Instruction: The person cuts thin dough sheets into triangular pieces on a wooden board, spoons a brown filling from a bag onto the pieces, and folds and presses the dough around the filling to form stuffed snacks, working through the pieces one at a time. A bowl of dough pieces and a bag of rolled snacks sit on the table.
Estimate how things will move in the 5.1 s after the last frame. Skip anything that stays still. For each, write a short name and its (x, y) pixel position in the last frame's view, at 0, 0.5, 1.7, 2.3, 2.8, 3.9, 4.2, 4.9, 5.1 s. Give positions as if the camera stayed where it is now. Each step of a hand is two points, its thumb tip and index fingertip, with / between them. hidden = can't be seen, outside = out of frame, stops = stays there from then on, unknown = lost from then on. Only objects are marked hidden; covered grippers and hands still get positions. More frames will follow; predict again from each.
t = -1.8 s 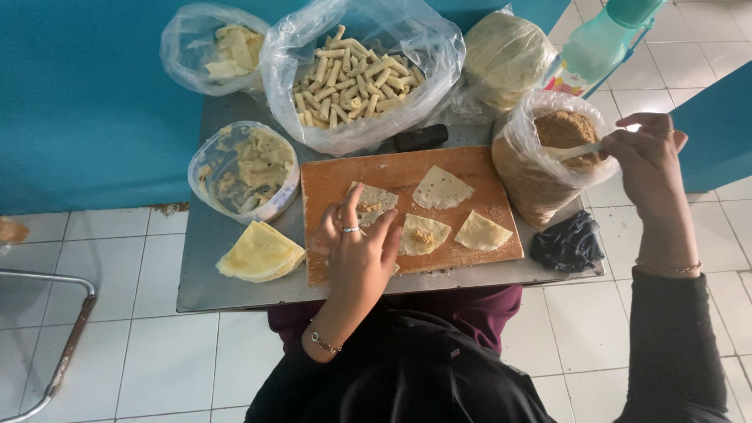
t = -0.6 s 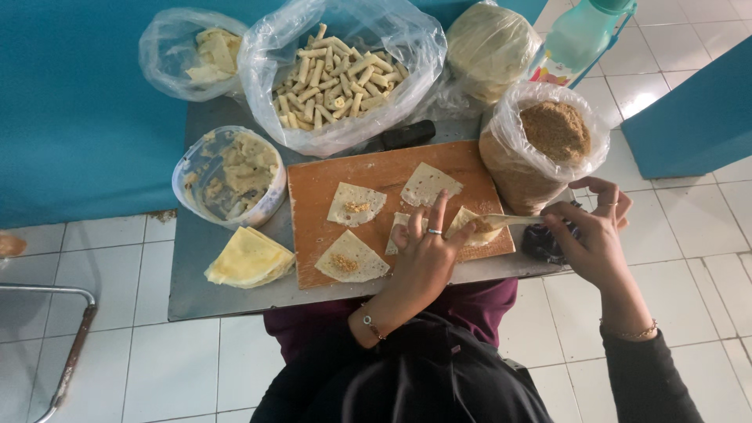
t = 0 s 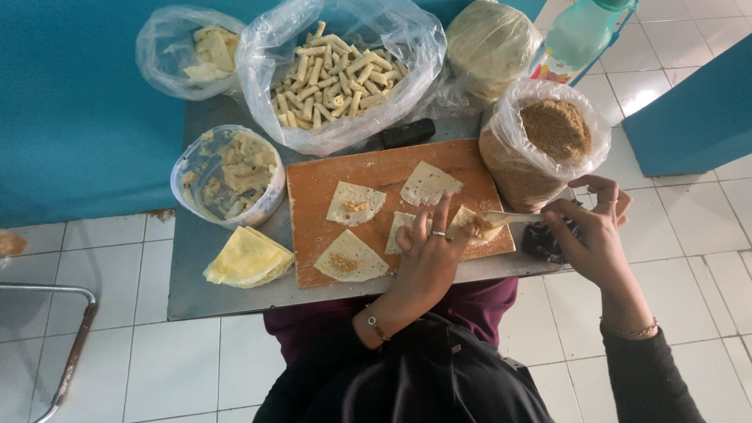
cream plastic spoon: (517, 217) (543, 180) (462, 164) (521, 136) (572, 136) stops
left hand: (456, 247)/(470, 230) (431, 229)/(445, 205) (420, 212)/(437, 185) (429, 198)/(430, 184) (384, 232)/(378, 229) (402, 239)/(395, 220) (385, 253)/(389, 223) (399, 245)/(399, 219) (405, 242)/(402, 217)
right hand: (546, 220)/(544, 217) (580, 182)/(582, 184) (481, 161)/(481, 149) (558, 137)/(559, 130) (548, 173)/(561, 156) (435, 232)/(437, 206) (436, 231)/(436, 205) (437, 243)/(437, 213) (432, 244)/(438, 210)

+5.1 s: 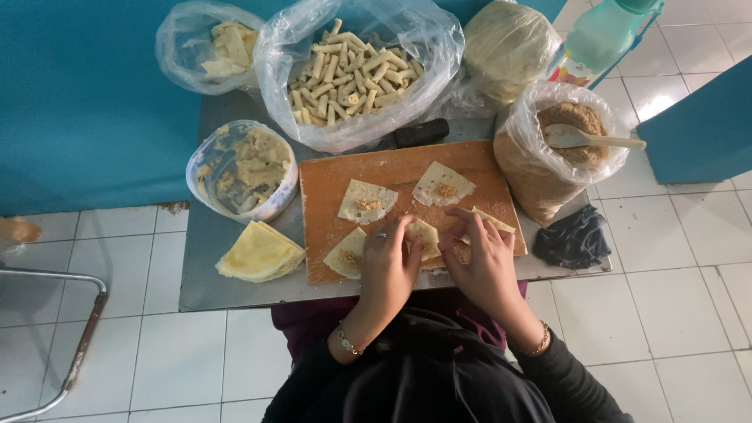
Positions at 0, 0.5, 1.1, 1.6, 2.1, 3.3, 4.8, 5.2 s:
filled dough wrapper piece: (423, 239) (421, 239) (419, 235) (416, 231) (415, 232) (414, 230) (412, 215) (400, 215)
left hand: (416, 242)/(414, 217) (416, 246)/(422, 224) (420, 258)/(415, 243) (418, 251)/(416, 242) (419, 255)/(415, 241) (406, 248)/(415, 235) (401, 230)/(402, 220) (361, 241)/(358, 227)
right hand: (443, 244)/(450, 211) (435, 245)/(449, 215) (432, 264)/(432, 226) (430, 248)/(426, 232) (433, 248)/(426, 234) (425, 242)/(422, 232) (429, 234)/(416, 216) (412, 221)/(407, 207)

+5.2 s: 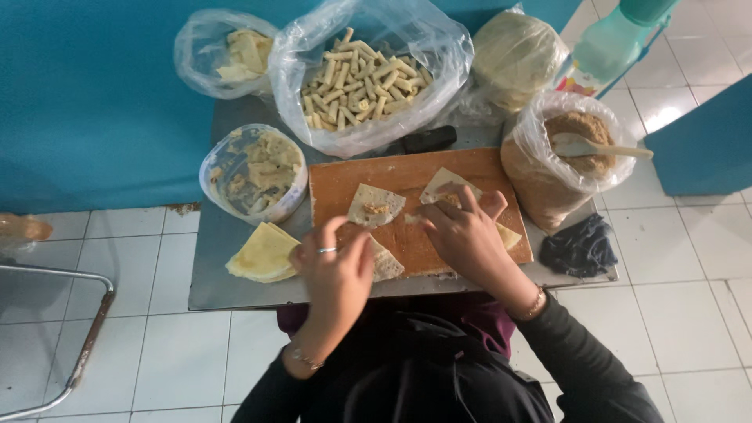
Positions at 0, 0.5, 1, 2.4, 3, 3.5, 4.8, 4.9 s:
filled dough wrapper piece: (383, 260) (383, 260) (364, 259) (360, 249) (359, 249) stops
left hand: (369, 246)/(366, 231) (344, 259)/(334, 253) (342, 262)/(335, 263) (365, 271)/(359, 261) (366, 278)/(358, 264) (361, 266)/(355, 261) (355, 261)/(347, 253) (353, 261)/(347, 252)
right hand: (419, 226)/(415, 213) (390, 234)/(394, 215) (386, 270)/(397, 259) (374, 273)/(370, 237) (380, 262)/(370, 243) (382, 264)/(372, 256) (372, 259)/(364, 252) (373, 260)/(364, 250)

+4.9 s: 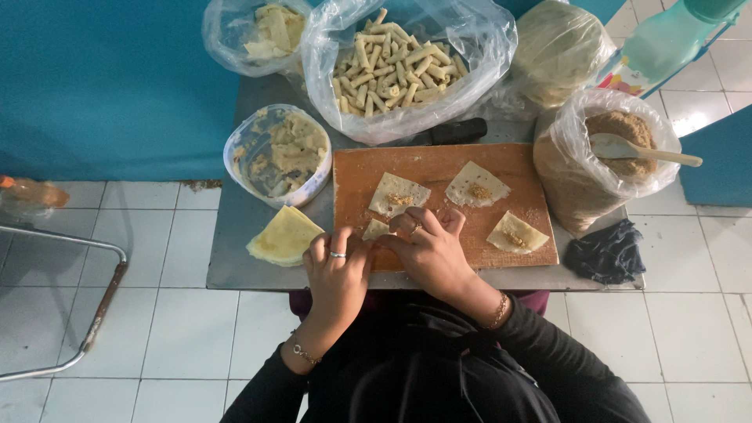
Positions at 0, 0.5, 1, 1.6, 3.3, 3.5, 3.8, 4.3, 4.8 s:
filled dough wrapper piece: (376, 234) (373, 232) (371, 226) (370, 220) hidden hidden hidden hidden (394, 318)
left hand: (370, 250)/(365, 240) (367, 247)/(367, 235) (356, 248)/(364, 225) (359, 240)/(362, 212) (421, 292)/(434, 273) (428, 271)/(447, 258) (430, 252)/(449, 234) (437, 267)/(451, 244) (398, 320)/(400, 309)
right hand: (391, 250)/(382, 240) (394, 247)/(384, 233) (394, 245)/(377, 222) (386, 240)/(375, 216) (438, 263)/(429, 253) (441, 267)/(433, 256) (452, 268)/(443, 256) (467, 262)/(460, 252) (486, 248)/(484, 239)

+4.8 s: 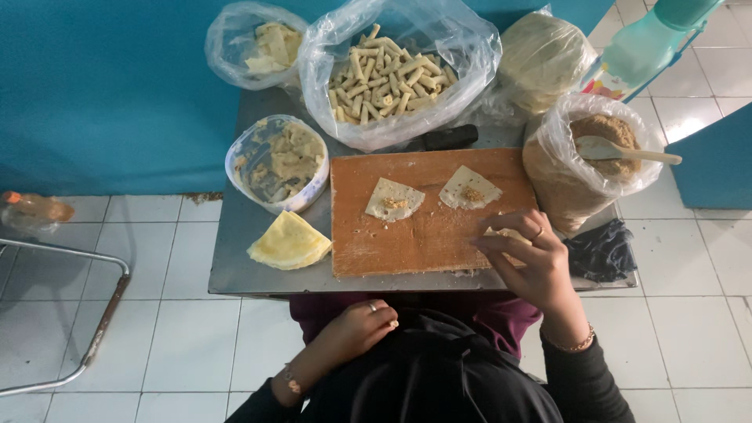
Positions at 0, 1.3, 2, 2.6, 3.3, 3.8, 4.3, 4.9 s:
filled dough wrapper piece: (394, 323) (364, 232) (401, 112) hidden hidden hidden hidden hidden
left hand: (398, 325)/(399, 314) (371, 237)/(360, 229) (399, 131)/(399, 119) (487, 242)/(471, 229) (488, 241)/(500, 223) (505, 244)/(515, 226) (497, 247)/(496, 236) (498, 251)/(495, 236)
right hand: (481, 250)/(478, 241) (518, 235)/(521, 231) (514, 232)/(516, 229) (531, 237)/(539, 228) (520, 240)/(527, 238) (520, 242)/(525, 236) (511, 253)/(507, 241) (513, 241)/(513, 233)

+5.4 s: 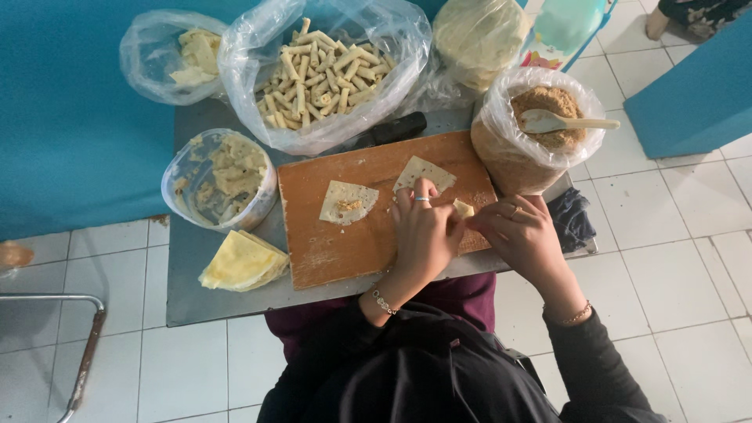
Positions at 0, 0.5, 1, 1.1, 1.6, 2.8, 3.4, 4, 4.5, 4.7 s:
filled dough wrapper piece: (463, 213) (464, 212) (462, 210) (461, 210) (463, 211) (456, 202) (454, 194) hidden hidden hidden
left hand: (461, 223)/(453, 220) (468, 228)/(462, 218) (449, 233)/(453, 227) (449, 232)/(455, 225) (459, 222)/(455, 219) (445, 234)/(443, 223) (434, 221)/(441, 192) (346, 221)/(342, 207) (329, 209)/(319, 203) (334, 211)/(324, 210)
right hand: (481, 230)/(474, 223) (476, 232)/(471, 218) (476, 226)/(472, 213) (477, 225)/(472, 212) (473, 226)/(471, 215) (473, 223)/(458, 201) (471, 215)/(455, 196) (447, 243)/(437, 236) (373, 179)/(370, 154) (378, 195)/(383, 181)

